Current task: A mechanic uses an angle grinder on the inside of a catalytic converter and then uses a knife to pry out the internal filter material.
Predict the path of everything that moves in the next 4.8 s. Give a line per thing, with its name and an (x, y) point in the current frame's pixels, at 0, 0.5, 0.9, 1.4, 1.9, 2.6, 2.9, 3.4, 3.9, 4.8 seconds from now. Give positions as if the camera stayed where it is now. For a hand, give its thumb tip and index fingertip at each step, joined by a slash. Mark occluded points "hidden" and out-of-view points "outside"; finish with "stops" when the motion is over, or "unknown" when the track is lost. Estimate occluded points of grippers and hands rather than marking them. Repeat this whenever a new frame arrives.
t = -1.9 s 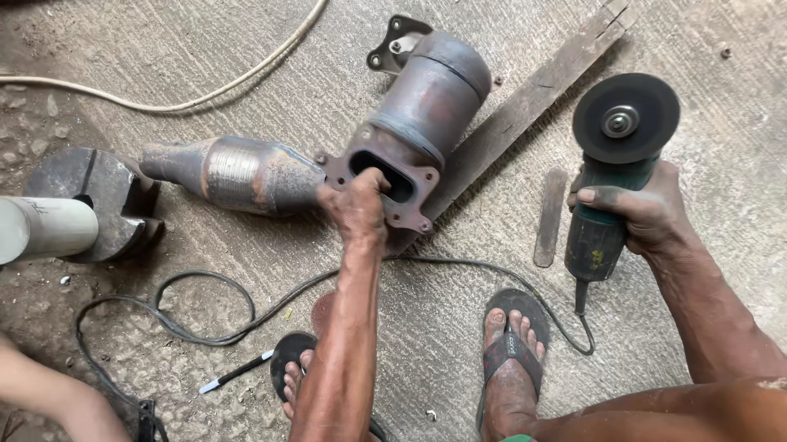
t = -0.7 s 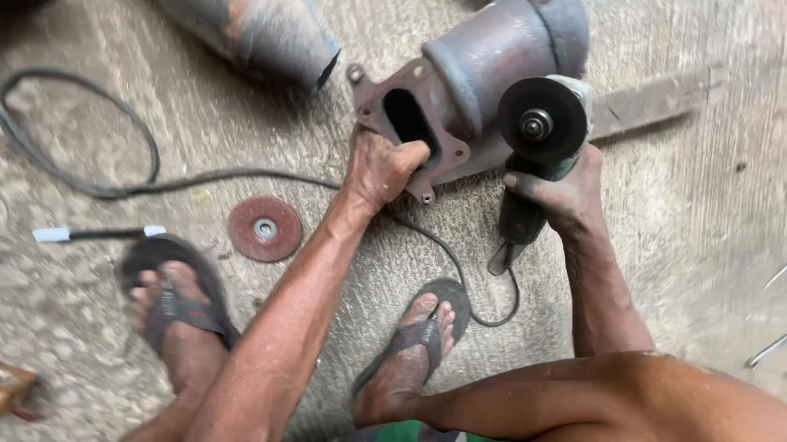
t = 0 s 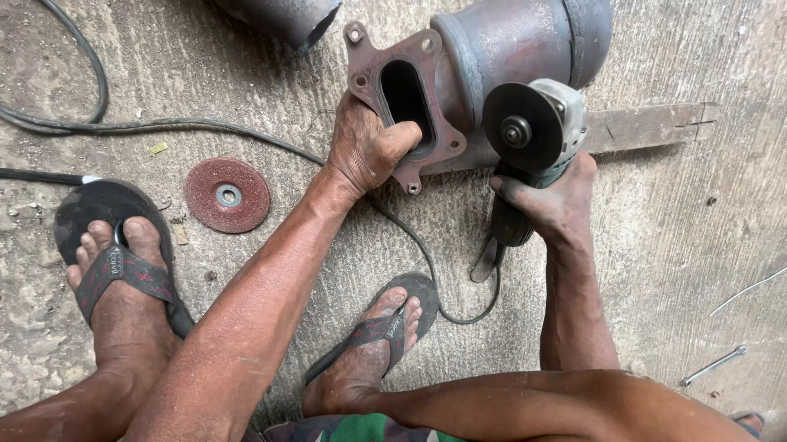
left hand: (412, 127)/(407, 110) (413, 125)/(416, 104) (414, 130)/(412, 99) (412, 128)/(410, 95) (413, 127)/(411, 89) (415, 127)/(410, 74) (416, 124)/(409, 77) (418, 126)/(400, 70) stops
right hand: (496, 179)/(519, 163) (498, 182)/(535, 153) (497, 177)/(529, 158) (500, 174)/(529, 171) (504, 174)/(533, 163) (506, 177)/(529, 175) (505, 180)/(530, 174) (506, 180)/(530, 157) (500, 180)/(527, 156) (501, 178)/(530, 151)

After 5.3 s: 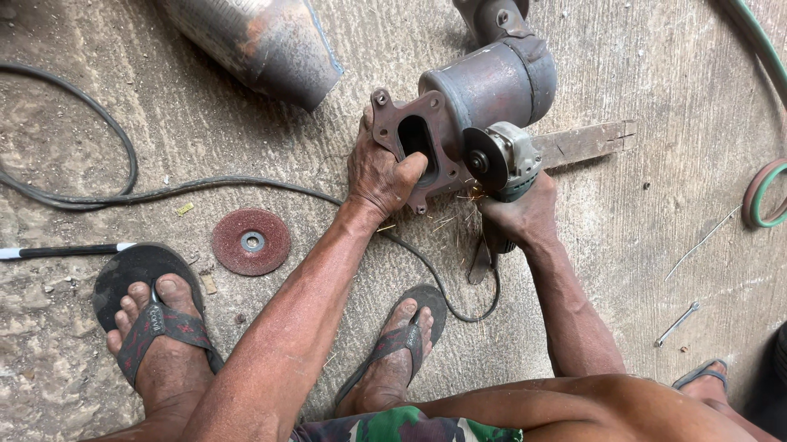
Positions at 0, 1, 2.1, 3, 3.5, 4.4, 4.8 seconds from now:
flanged catalytic converter: (467, 103) (475, 103) (487, 109) (494, 122) stops
green angle grinder: (504, 179) (531, 197) (526, 204) (504, 203) (506, 209) (500, 209) (502, 202)
left hand: (423, 158)/(393, 109) (433, 158)/(414, 113) (431, 168)/(433, 128) (449, 182)/(432, 126) stops
right hand: (477, 196)/(499, 170) (503, 206)/(528, 181) (500, 217)/(517, 189) (476, 218)/(493, 184) (484, 228)/(499, 196) (480, 226)/(496, 198) (478, 222)/(494, 193)

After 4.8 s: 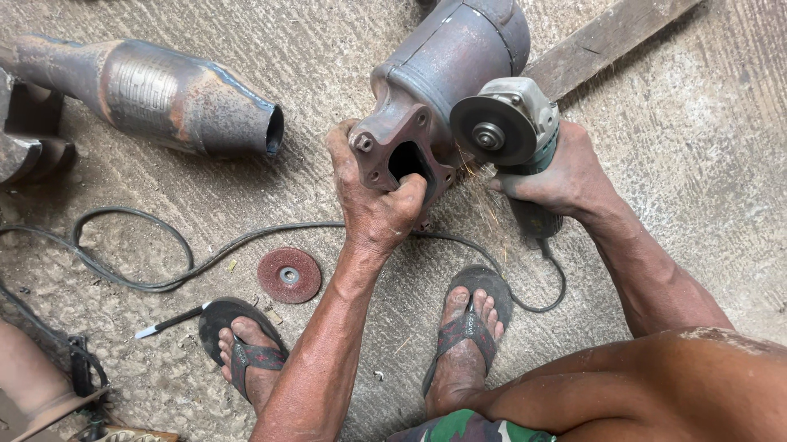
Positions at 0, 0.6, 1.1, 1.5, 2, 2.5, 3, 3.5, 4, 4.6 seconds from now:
left hand: (418, 175)/(373, 126) (414, 174)/(371, 127) (418, 175)/(373, 126) (411, 174)/(365, 125) (413, 173)/(368, 123) (414, 171)/(366, 123) stops

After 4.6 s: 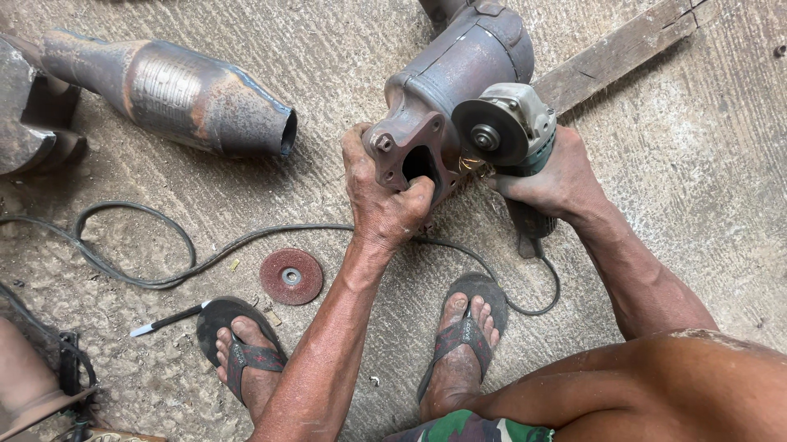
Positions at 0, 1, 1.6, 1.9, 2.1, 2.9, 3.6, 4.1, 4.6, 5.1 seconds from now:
flanged catalytic converter: (445, 86) (445, 86) (446, 85) (445, 83) (445, 85) (455, 98) (436, 93) (428, 91) (466, 64) (455, 95)
green angle grinder: (518, 156) (519, 157) (520, 160) (521, 161) (521, 162) (570, 183) (607, 166) (615, 193) (628, 166) (600, 179)
wooden plank: (568, 85) (568, 85) (568, 85) (568, 85) (568, 85) (568, 85) (568, 85) (572, 178) (592, 156) (592, 156)
left hand: (418, 177)/(375, 128) (417, 174)/(372, 125) (416, 175)/(371, 124) (418, 175)/(372, 124) (419, 176)/(373, 125) (434, 176)/(389, 135) unknown
right hand: (496, 185)/(509, 146) (493, 185)/(508, 142) (495, 184)/(510, 146) (486, 182)/(503, 140) (497, 187)/(512, 150) (540, 192)/(551, 166) (594, 159)/(589, 145) (601, 178)/(606, 154) (607, 167)/(605, 155) (573, 185)/(576, 154)

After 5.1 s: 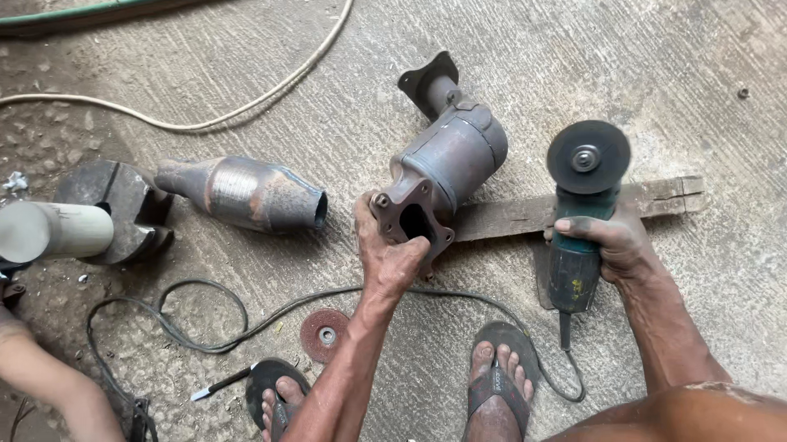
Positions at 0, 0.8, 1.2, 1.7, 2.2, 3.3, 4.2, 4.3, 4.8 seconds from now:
flanged catalytic converter: (443, 163) (431, 138) (423, 135) (421, 139) (417, 140) (415, 143) (402, 147) stops
green angle grinder: (582, 215) (513, 203) (509, 204) (511, 205) (510, 204) (509, 204) (510, 194) stops
right hand: (557, 223)/(558, 197) (493, 234)/(495, 197) (492, 233)/(494, 197) (491, 233)/(495, 198) (493, 233)/(500, 200) (491, 231)/(502, 198) (489, 229)/(498, 196) (493, 230)/(501, 198) (497, 227)/(506, 197)

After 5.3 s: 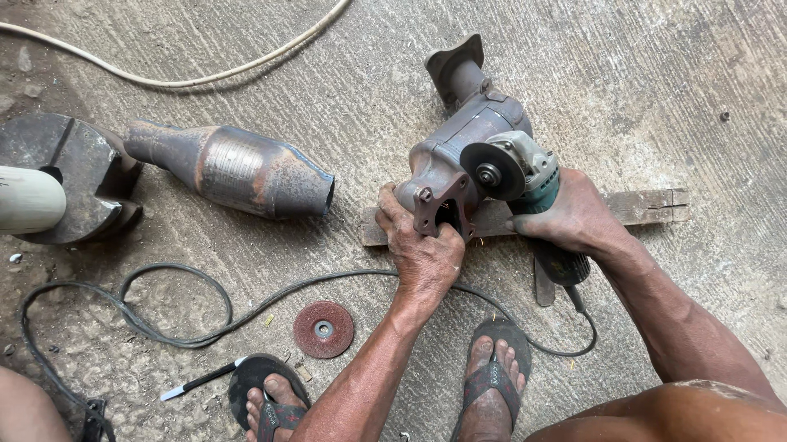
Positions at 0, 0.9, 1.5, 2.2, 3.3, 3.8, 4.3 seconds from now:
green angle grinder: (531, 196) (538, 194) (541, 197) (566, 204) (749, 324) hidden hidden
left hand: (437, 223)/(392, 177) (436, 229)/(393, 181) (436, 229)/(393, 179) (436, 223)/(395, 182) (191, 391)/(122, 265) (314, 284)/(285, 223) (409, 263)/(362, 186)
right hand: (515, 225)/(524, 196) (520, 226)/(530, 199) (526, 230)/(535, 202) (539, 240)/(549, 211) (563, 357)/(543, 319) unknown

